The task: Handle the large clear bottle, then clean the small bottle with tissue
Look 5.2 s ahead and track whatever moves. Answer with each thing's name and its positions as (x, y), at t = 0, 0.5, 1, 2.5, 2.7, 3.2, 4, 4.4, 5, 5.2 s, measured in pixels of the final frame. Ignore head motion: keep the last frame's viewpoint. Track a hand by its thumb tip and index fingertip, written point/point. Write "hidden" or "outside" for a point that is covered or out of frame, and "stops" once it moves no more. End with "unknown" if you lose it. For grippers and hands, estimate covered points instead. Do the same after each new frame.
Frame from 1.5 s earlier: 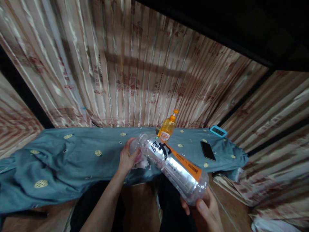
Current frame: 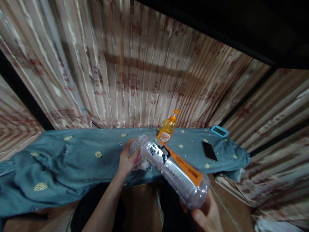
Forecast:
right hand: (194, 206)/(193, 177) (193, 206)/(195, 171) (193, 205)/(196, 170) stops

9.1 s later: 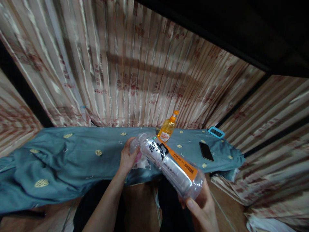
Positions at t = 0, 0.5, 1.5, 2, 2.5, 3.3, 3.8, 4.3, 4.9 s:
left hand: (139, 146)/(135, 139) (139, 146)/(135, 139) (136, 144)/(135, 139) (131, 142)/(135, 139) (133, 142)/(135, 139) (134, 142)/(136, 139) (135, 142)/(136, 139) (138, 145)/(136, 139) (138, 146)/(135, 139)

